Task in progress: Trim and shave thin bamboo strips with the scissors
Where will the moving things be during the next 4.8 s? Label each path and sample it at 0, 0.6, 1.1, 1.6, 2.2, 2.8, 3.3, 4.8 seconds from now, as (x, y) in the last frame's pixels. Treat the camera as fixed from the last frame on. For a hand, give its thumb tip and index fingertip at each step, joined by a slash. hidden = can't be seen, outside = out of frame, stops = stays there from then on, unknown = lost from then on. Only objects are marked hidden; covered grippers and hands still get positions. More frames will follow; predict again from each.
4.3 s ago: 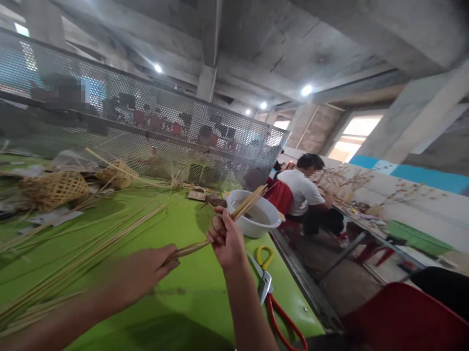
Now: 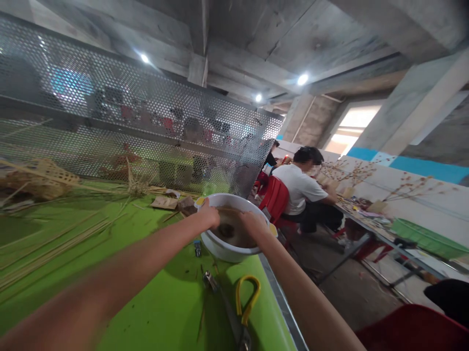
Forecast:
single thin bamboo strip: hidden hidden hidden hidden (6, 319) (33, 319) outside outside
left hand: (219, 225)/(220, 220) (204, 214)/(209, 213) (53, 285)/(60, 271) outside outside (16, 320)/(22, 325) outside/(43, 349) outside
right hand: (239, 220)/(240, 217) (256, 230)/(246, 222) (146, 308)/(156, 266) (35, 329)/(51, 306) (69, 308)/(75, 302) (60, 307)/(73, 297) (58, 306)/(68, 302) (103, 284)/(110, 296)

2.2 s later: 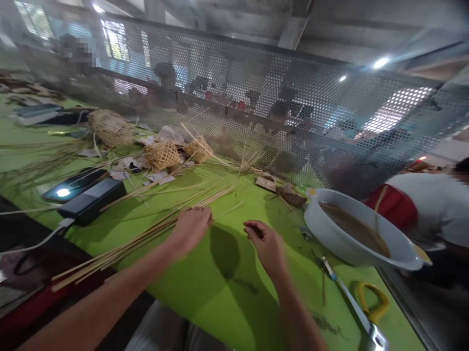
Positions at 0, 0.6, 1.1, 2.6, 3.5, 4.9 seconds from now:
loose bunch of long bamboo strips: (147, 234) (147, 234) (147, 234) (143, 233) (144, 223) (188, 249)
single thin bamboo strip: (214, 218) (230, 224) (241, 243) (230, 255) (229, 256) (241, 237)
left hand: (209, 219)/(208, 221) (224, 221)/(223, 225) (249, 240)/(245, 242) (185, 208)/(187, 210) (190, 204)/(188, 202) (227, 259)/(241, 245)
right hand: (247, 228)/(243, 225) (247, 225)/(243, 222) (258, 224)/(254, 224) (255, 223)/(255, 232) (253, 223)/(252, 231) (289, 218)/(283, 218)

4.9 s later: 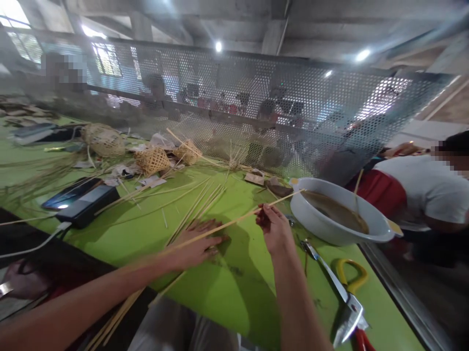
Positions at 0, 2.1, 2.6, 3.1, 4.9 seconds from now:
single thin bamboo strip: (224, 226) (241, 320) outside outside outside
scissors with red and yellow handles: (352, 305) (341, 341) (325, 346) outside outside
left hand: (213, 248)/(226, 236) outside/(242, 341) outside outside outside
right hand: (264, 205)/(261, 206) outside outside outside outside

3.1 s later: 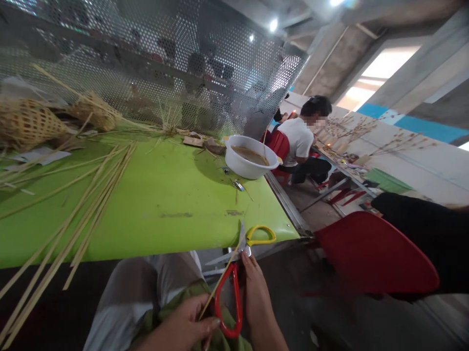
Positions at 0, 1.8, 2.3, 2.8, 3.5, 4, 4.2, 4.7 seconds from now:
single thin bamboo strip: (216, 288) (214, 270) (216, 278) (210, 268) (207, 254) stops
scissors with red and yellow handles: (240, 253) (235, 246) (234, 248) (243, 248) (256, 249) (249, 245) (248, 247) (250, 242)
left hand: (225, 321)/(227, 323) (218, 293)/(219, 304) (221, 303)/(226, 298) (202, 279)/(209, 288) (205, 265)/(205, 279) stops
right hand: (243, 255)/(242, 252) (248, 263)/(250, 259) (240, 253)/(235, 257) unknown

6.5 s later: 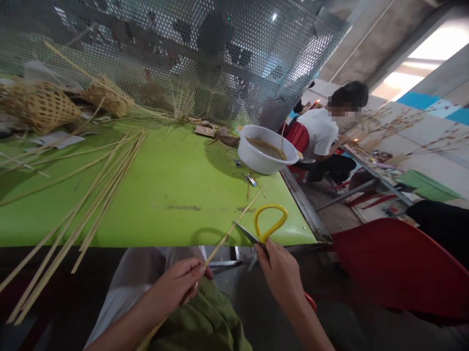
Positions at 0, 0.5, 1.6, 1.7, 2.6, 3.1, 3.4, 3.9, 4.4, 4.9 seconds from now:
single thin bamboo strip: (211, 255) (211, 258) (217, 246) (217, 247) (210, 260) (216, 254) (219, 252) (206, 267) (210, 266) (214, 266)
scissors with red and yellow handles: (261, 245) (260, 247) (263, 244) (260, 248) (259, 255) (263, 249) (264, 249) (265, 240) (267, 252) (269, 243)
left hand: (210, 262)/(212, 277) (208, 266)/(208, 283) (212, 257)/(211, 275) (214, 256)/(212, 273) (211, 263)/(211, 277) (217, 258)/(216, 272) (221, 254)/(221, 267) (202, 280)/(207, 286) (203, 281)/(208, 284) (209, 278)/(212, 282)
right hand: (258, 246)/(261, 254) (260, 245)/(264, 253) (258, 248)/(259, 253) (259, 249)/(259, 254) (259, 251)/(261, 257) (261, 250)/(263, 258) (262, 250)/(264, 257) (262, 244)/(265, 248) (264, 253)/(269, 258) (267, 249)/(271, 255)

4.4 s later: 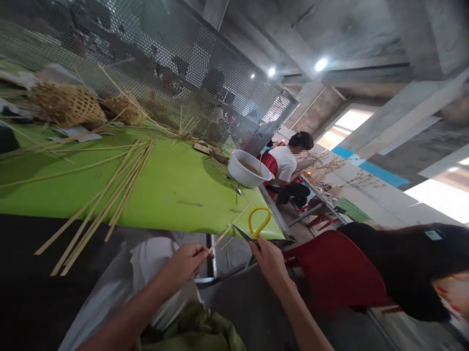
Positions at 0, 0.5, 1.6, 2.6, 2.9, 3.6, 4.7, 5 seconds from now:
scissors with red and yellow handles: (254, 241) (256, 234) (254, 241) (254, 236) (253, 238) (252, 234) (247, 244) (243, 247)
left hand: (212, 252)/(213, 260) (216, 251)/(214, 262) (222, 242)/(220, 253) (220, 244)/(216, 258) (221, 242)/(218, 255) (215, 243)/(214, 255) (219, 240)/(218, 252) (222, 239)/(220, 251)

